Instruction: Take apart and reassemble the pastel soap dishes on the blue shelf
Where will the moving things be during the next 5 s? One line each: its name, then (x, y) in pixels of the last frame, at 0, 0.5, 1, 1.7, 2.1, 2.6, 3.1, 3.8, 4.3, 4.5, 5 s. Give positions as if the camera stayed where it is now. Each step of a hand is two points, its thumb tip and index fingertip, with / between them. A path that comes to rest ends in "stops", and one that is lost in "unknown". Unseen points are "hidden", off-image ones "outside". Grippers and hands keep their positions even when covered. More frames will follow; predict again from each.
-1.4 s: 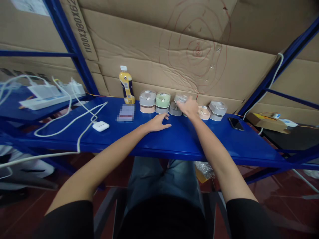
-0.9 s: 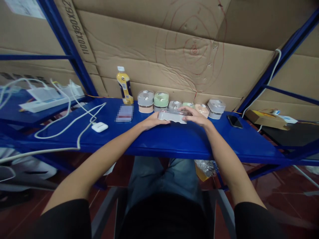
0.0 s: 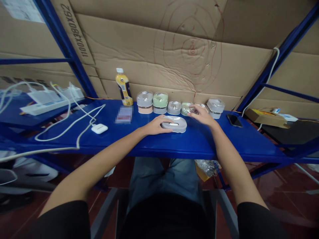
gray soap dish with clear lid: (174, 124) (170, 122) (174, 123) (174, 123) (190, 103) (201, 103) stops
gray soap dish with clear lid: (174, 108) (174, 108) (174, 108) (174, 108) (174, 108) (174, 108) (172, 109) (171, 122) (174, 123) (172, 120) (171, 120)
left hand: (173, 131)/(174, 123) (164, 120)/(162, 119) (172, 128)/(171, 111) (173, 132)/(172, 117) (171, 124)/(166, 110) (170, 124)/(168, 115) (170, 124)/(168, 115) (170, 134)/(169, 111) (172, 129)/(173, 123) (168, 123)/(168, 120) (167, 122)/(167, 113)
right hand: (185, 115)/(186, 108) (190, 125)/(190, 115) (182, 121)/(180, 108) (173, 132)/(170, 116) (186, 111)/(192, 98) (197, 104)/(204, 101) (170, 118)/(172, 108) (169, 131)/(166, 116) (183, 119)/(185, 108) stops

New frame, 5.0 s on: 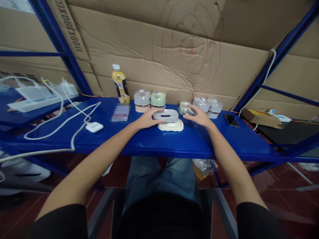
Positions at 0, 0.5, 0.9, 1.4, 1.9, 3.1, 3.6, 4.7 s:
gray soap dish with clear lid: (168, 119) (172, 121) (171, 122) (172, 121) (175, 118) (186, 102) stops
green soap dish with clear lid: (158, 99) (158, 99) (158, 99) (158, 99) (158, 99) (156, 99) (158, 98) (172, 121)
left hand: (165, 121)/(165, 112) (172, 132)/(170, 111) (170, 131)/(169, 112) (169, 130)/(167, 110) (168, 125)/(166, 109) (171, 99)/(160, 91) (171, 103)/(161, 92) (172, 131)/(172, 113)
right hand: (182, 118)/(184, 107) (170, 128)/(167, 113) (170, 130)/(168, 113) (168, 127)/(169, 113) (176, 125)/(176, 110) (180, 105)/(185, 101) (189, 103)/(191, 101) (174, 121)/(176, 110)

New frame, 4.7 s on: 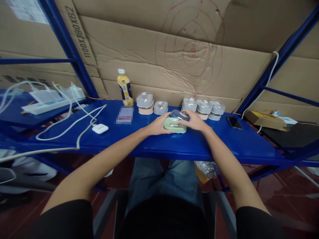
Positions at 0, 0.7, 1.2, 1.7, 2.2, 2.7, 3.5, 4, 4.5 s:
green soap dish with clear lid: (175, 123) (170, 121) (176, 123) (176, 124) (175, 116) (175, 109) stops
gray soap dish with clear lid: (160, 108) (160, 108) (160, 108) (160, 108) (160, 108) (163, 108) (176, 125) (179, 126) (171, 122)
left hand: (174, 133)/(175, 115) (165, 121)/(163, 118) (176, 132)/(174, 111) (175, 134)/(175, 115) (177, 123)/(170, 113) (170, 113)/(170, 104) (176, 137)/(177, 123) (175, 133)/(178, 126) (162, 122)/(160, 120)
right hand: (177, 123)/(179, 112) (189, 126)/(190, 116) (175, 130)/(174, 115) (174, 132)/(172, 117) (181, 116)/(184, 110) (181, 118)/(182, 115) (171, 136)/(171, 116) (185, 114)/(188, 110) (190, 127)/(192, 118)

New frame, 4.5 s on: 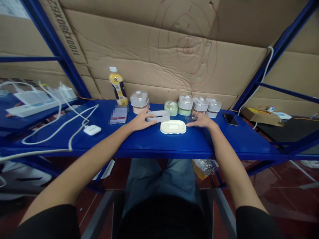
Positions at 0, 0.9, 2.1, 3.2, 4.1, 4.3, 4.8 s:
gray soap dish with clear lid: (166, 121) (172, 122) (157, 123) (156, 107) stops
gray soap dish with clear lid: (140, 98) (140, 98) (140, 98) (141, 97) (172, 124) (172, 124) (165, 121)
left hand: (158, 122)/(156, 119) (172, 133)/(171, 111) (161, 132)/(149, 118) (150, 99)/(136, 92) (170, 132)/(173, 119) (169, 130)/(172, 124) (157, 123)/(157, 120)
right hand: (186, 125)/(189, 116) (171, 129)/(168, 115) (166, 127)/(166, 114) (172, 117)/(171, 118) (178, 117)/(180, 111) (184, 113)/(186, 111) (186, 125)/(187, 115)

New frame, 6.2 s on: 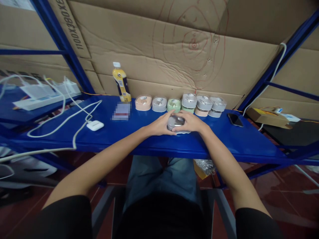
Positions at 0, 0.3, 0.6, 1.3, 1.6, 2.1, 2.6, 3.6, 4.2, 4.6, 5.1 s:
gray soap dish with clear lid: (176, 123) (170, 105) (173, 95) (176, 98) stops
peach soap dish with clear lid: (143, 103) (143, 103) (143, 103) (143, 96) (143, 94) (176, 120) (176, 124) (174, 122) (175, 122) (165, 102) (161, 96)
left hand: (177, 135)/(178, 111) (171, 119)/(166, 100) (179, 98)/(167, 90) unknown
right hand: (172, 132)/(170, 116) (197, 99)/(188, 99) (203, 97)/(193, 101) (198, 98)/(190, 103) (197, 99)/(190, 105) (173, 131)/(173, 109) (181, 116)/(184, 107) (178, 124)/(177, 109) (171, 130)/(169, 114) (207, 97)/(202, 96) (229, 98)/(220, 100)

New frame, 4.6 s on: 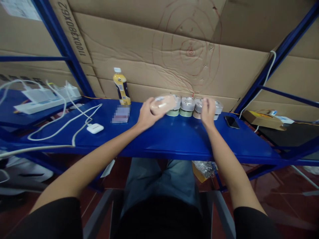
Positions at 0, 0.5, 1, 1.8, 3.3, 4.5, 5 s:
gray soap dish with clear lid: (199, 105) (199, 105) (191, 105) (182, 104) stops
gray soap dish with clear lid: (187, 104) (187, 104) (177, 102) (167, 101) stops
green soap dish with clear lid: (173, 113) (173, 113) (161, 112) (151, 110) stops
gray soap dish with clear lid: (159, 108) (159, 108) (148, 110) (137, 109) stops
gray soap dish with clear lid: (176, 102) (176, 102) (162, 101) (152, 100) stops
peach soap dish with clear lid: (163, 105) (160, 100) (148, 100) (137, 98) stops
green soap dish with clear lid: (186, 114) (186, 114) (176, 112) (166, 111) stops
peach soap dish with clear lid: (197, 115) (197, 115) (189, 114) (181, 113) stops
gray soap dish with clear lid: (218, 107) (218, 107) (204, 106) (197, 103) (167, 119) (172, 124) (172, 125)
gray soap dish with clear lid: (216, 116) (216, 116) (202, 115) (193, 111) stops
left hand: (164, 114)/(156, 99) (163, 100)/(154, 96) (146, 99)/(142, 98) unknown
right hand: (203, 101)/(199, 100) (225, 101)/(216, 103) (210, 104)/(208, 104) (194, 107)/(205, 100) (188, 123)/(191, 116) (170, 133)/(167, 117) (168, 132)/(167, 118)

